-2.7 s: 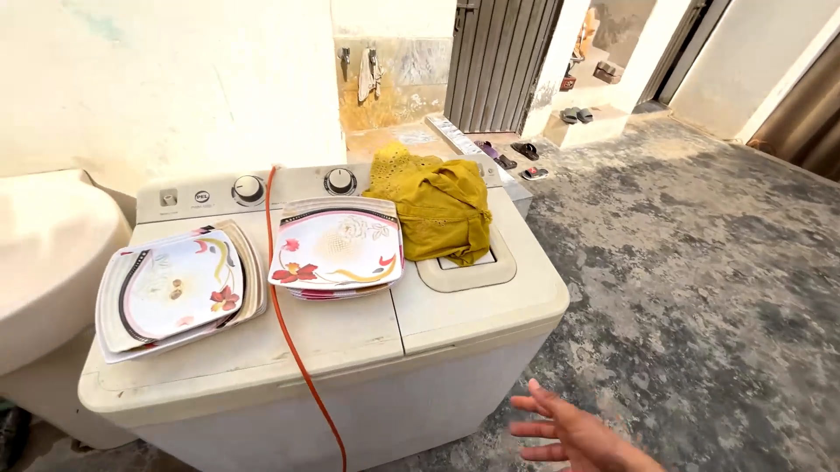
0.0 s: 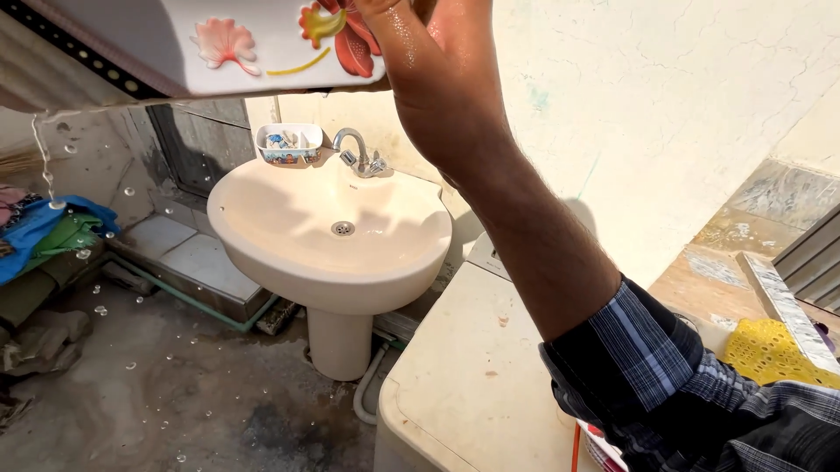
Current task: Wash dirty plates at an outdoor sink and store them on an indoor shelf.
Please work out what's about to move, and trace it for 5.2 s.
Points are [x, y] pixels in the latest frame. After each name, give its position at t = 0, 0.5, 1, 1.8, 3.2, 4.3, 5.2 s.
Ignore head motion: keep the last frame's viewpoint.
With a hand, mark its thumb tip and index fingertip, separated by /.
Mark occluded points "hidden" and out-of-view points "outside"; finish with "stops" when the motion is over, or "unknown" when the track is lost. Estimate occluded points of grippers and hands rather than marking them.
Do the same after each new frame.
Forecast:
stack of floral square plates with brown centre mark: [223, 46] [431, 244] [629, 444] [641, 447] hidden hidden outside
right hand: outside [536, 254]/[510, 266] outside outside unknown

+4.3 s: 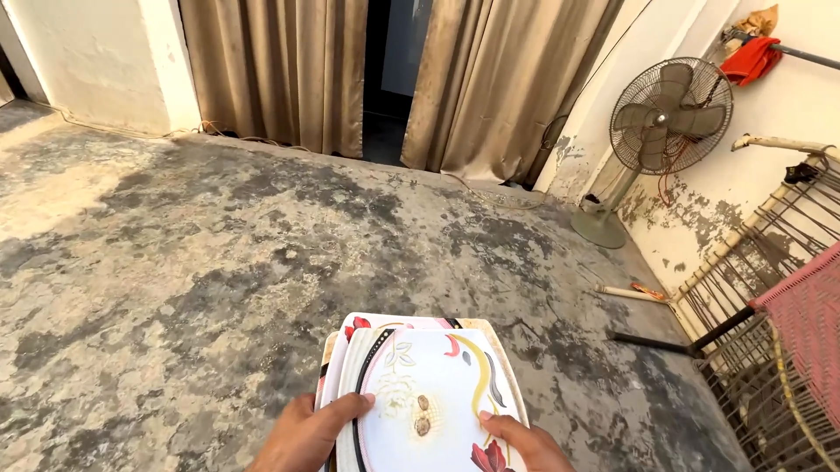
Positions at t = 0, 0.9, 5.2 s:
stack of floral square plates with brown centre mark: [420, 404] [396, 198] hidden
left hand: [364, 398]/[354, 410] [367, 176]/[354, 198] unknown
right hand: [490, 420]/[488, 399] [441, 229]/[437, 223] unknown

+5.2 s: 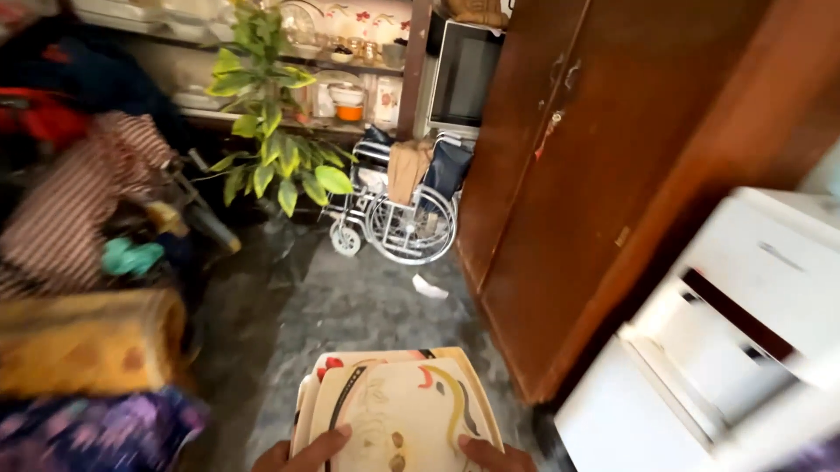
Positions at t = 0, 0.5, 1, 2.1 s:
stack of floral square plates with brown centre mark: [394, 420] [308, 318] [310, 218] [396, 292]
left hand: [339, 428]/[329, 439] [253, 324]/[249, 336] [275, 208]/[271, 224] [369, 291]/[374, 300]

